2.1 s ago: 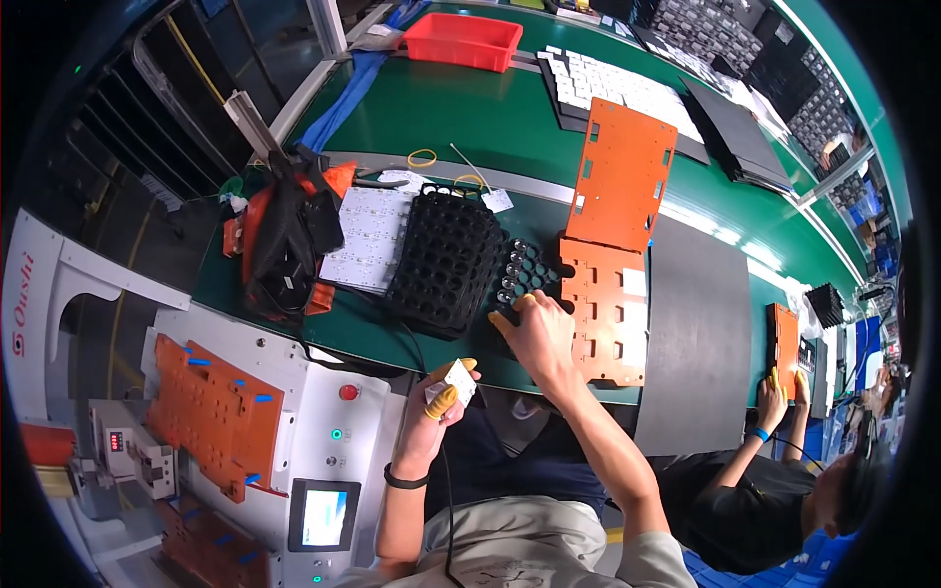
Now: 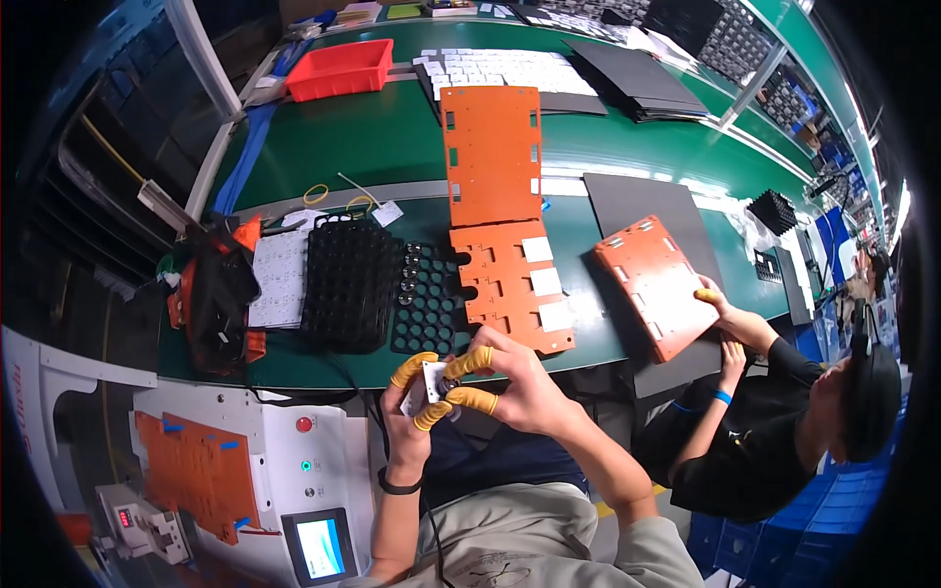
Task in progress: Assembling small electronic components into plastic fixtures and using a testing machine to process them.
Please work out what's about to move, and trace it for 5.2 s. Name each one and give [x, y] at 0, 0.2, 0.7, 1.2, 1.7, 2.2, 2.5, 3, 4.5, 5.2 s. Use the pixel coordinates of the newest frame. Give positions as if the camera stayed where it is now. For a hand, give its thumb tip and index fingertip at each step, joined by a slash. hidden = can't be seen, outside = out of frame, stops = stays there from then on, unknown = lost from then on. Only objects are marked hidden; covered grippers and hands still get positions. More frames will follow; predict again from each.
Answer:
small white circuit board: [428, 385] [454, 381] [492, 380] [445, 259] [475, 252] hidden hidden hidden [466, 258] [466, 258]
small white circuit board: hidden hidden hidden hidden hidden hidden hidden hidden [386, 401] [359, 414]
small black round lens: [445, 385] [455, 374] [499, 377] hidden hidden hidden hidden hidden hidden hidden
left hand: [445, 397]/[425, 353] [432, 377]/[464, 362] [493, 387]/[483, 370] [437, 259]/[427, 265] [463, 253]/[464, 264] [452, 261]/[434, 255] [347, 362]/[325, 356] [317, 458]/[290, 452] [382, 402]/[389, 374] [373, 424]/[356, 378]
right hand: [452, 403]/[454, 372] [472, 397]/[468, 359] [501, 393]/[499, 366] [516, 345]/[517, 309] [518, 356]/[513, 326] [487, 331]/[477, 295] [353, 415]/[329, 372] [298, 483]/[266, 437] [426, 306]/[435, 298] [401, 343]/[399, 331]

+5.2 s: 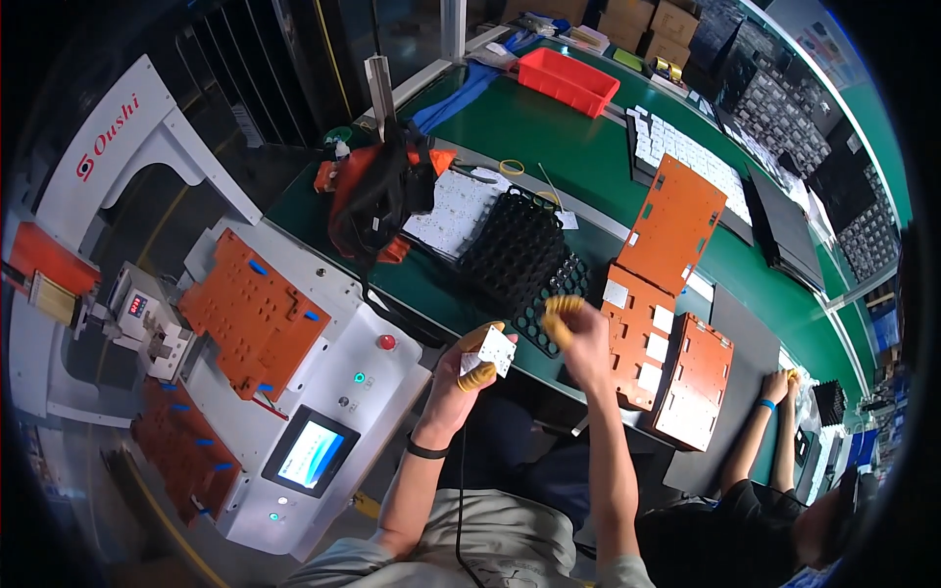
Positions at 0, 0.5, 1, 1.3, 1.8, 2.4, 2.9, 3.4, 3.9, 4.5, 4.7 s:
small white circuit board: [496, 351] [524, 374] [533, 374] [534, 372] [564, 394] [592, 358] [592, 323] [604, 325] [612, 324] stops
small white circuit board: hidden hidden hidden hidden hidden hidden hidden hidden hidden [545, 354] [520, 339]
left hand: [497, 367]/[498, 324] [541, 403]/[520, 342] [542, 402]/[529, 343] [543, 397]/[530, 342] [533, 366]/[567, 382] [589, 355]/[578, 346] [586, 318]/[570, 323] [598, 317]/[582, 324] [604, 310]/[590, 300] [538, 339]/[560, 343] [515, 325]/[537, 329]
right hand: [547, 322]/[549, 312] [546, 390]/[546, 367] [547, 396]/[552, 367] [547, 398]/[553, 368] [566, 394]/[573, 362] [626, 392]/[638, 370] [666, 461]/[671, 453] [650, 462]/[654, 452] [624, 436]/[623, 425] [548, 373]/[559, 329] [559, 313]/[569, 303]

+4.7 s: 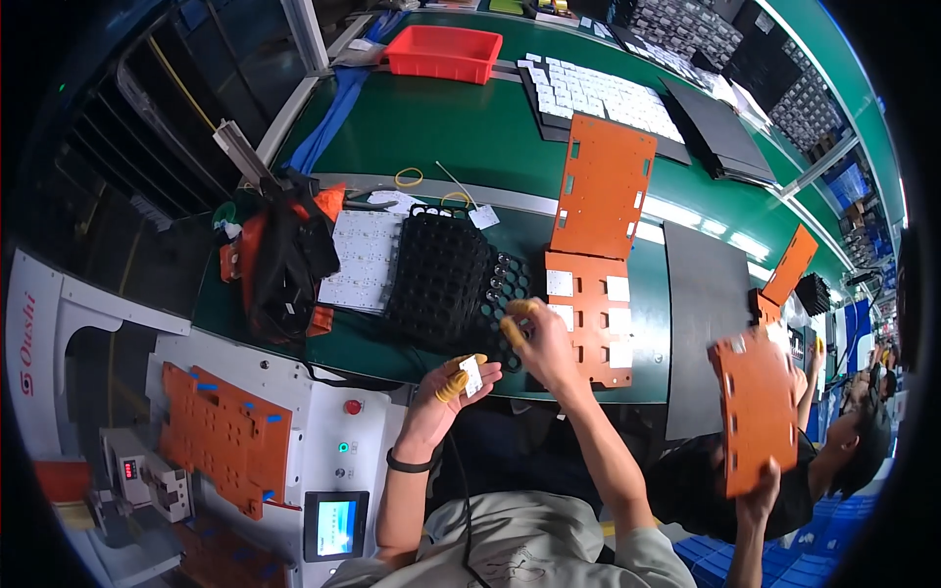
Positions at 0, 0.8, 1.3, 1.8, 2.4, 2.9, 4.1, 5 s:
orange hinged fixture: [590, 260] [590, 260] [590, 260] [590, 260] [590, 260] [590, 260] [590, 260] [591, 315]
small white circuit board: [469, 376] [468, 363] [493, 395] [502, 410] [516, 408] [513, 388] [553, 351] [553, 350]
small black round lens: hidden hidden [508, 392] [516, 408] [531, 407] [520, 392] hidden hidden
left hand: [458, 368]/[483, 356] [464, 378]/[466, 335] [515, 418]/[477, 360] [522, 421]/[487, 384] [534, 422]/[505, 383] [521, 404]/[503, 363] [540, 355]/[532, 361] [547, 347]/[523, 342]
right hand: [499, 331]/[507, 314] [496, 330]/[500, 316] [518, 401]/[505, 376] [527, 417]/[516, 392] [543, 417]/[530, 393] [532, 410]/[530, 380] [604, 374]/[609, 345] [653, 274]/[649, 256]

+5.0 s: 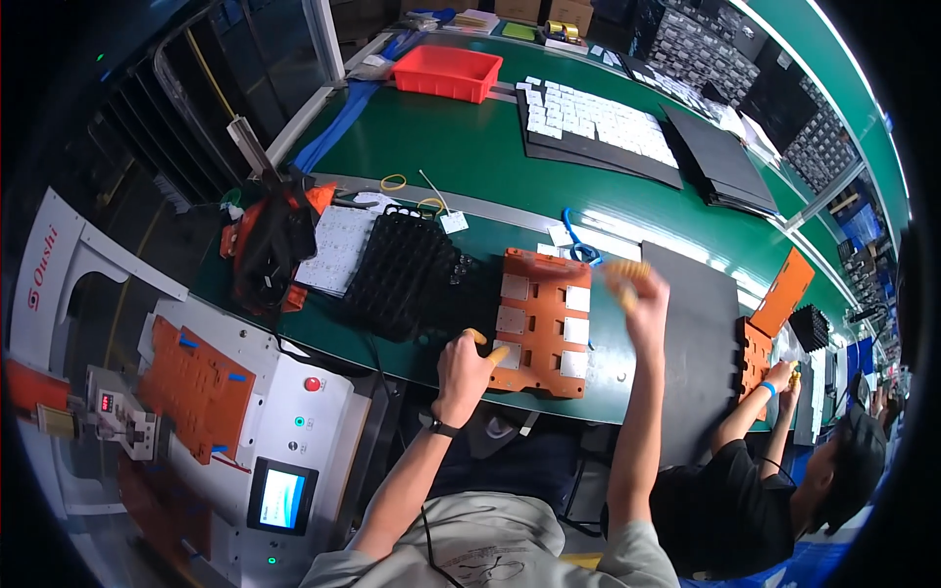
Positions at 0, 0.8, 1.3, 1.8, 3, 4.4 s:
orange hinged fixture: [543, 320] [536, 335] [547, 342] [277, 338] [174, 375] [172, 370]
left hand: [500, 350]/[478, 343] [519, 387]/[500, 367] [547, 385]/[525, 366] [353, 485]/[308, 461] [196, 434]/[190, 438] [365, 495]/[333, 497]
right hand: [607, 282]/[605, 264] [554, 401]/[522, 409] [587, 366]/[550, 353] [429, 365]/[402, 327] [213, 414]/[218, 435] [339, 449]/[317, 426]

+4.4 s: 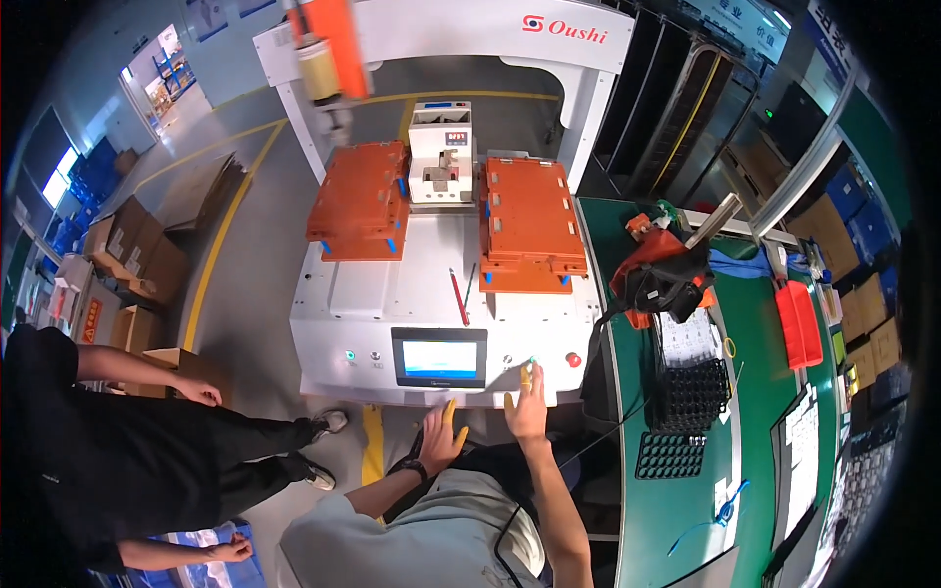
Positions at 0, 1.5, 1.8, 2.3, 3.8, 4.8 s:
left hand: [467, 429]/[451, 400] [533, 369]/[525, 369] [574, 434]/[557, 440] [588, 457]/[566, 461] outside/[541, 587] [543, 515]/[562, 501]
right hand: [510, 396]/[528, 370] [625, 499]/[620, 500] [642, 495]/[627, 509] [640, 489]/[624, 501] outside outside

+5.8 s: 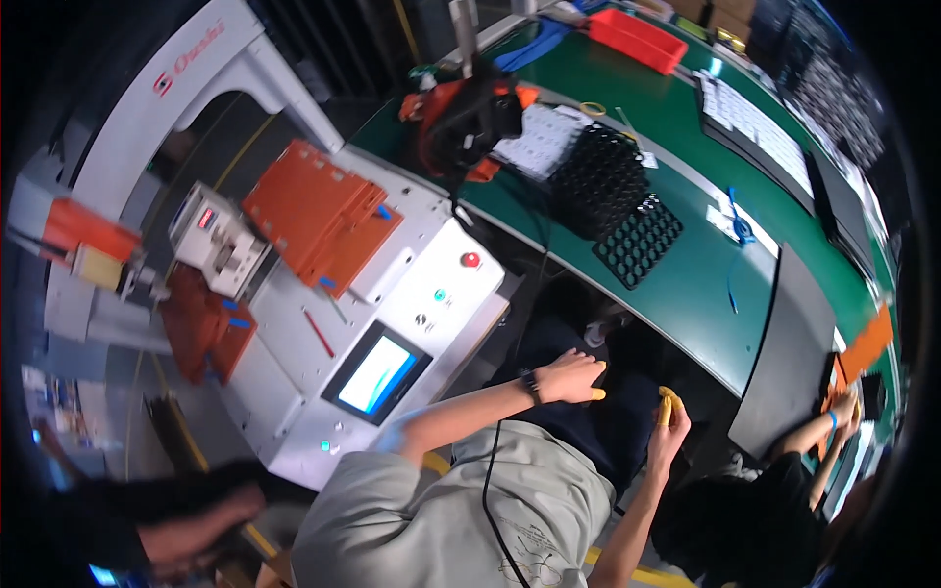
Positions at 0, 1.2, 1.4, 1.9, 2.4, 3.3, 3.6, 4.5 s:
left hand: [598, 389]/[595, 362] [474, 461]/[472, 454] [468, 459]/[468, 448] [462, 448]/[466, 439] [472, 428]/[475, 436] [479, 404]/[474, 420] [471, 407]/[467, 419] [458, 465]/[456, 467]
right hand: [664, 400]/[661, 391] [638, 233]/[636, 231] [635, 244]/[633, 246] [646, 228]/[648, 235] [636, 234]/[640, 238] [640, 237]/[644, 237] [644, 233]/[648, 232] [644, 236]/[642, 230]

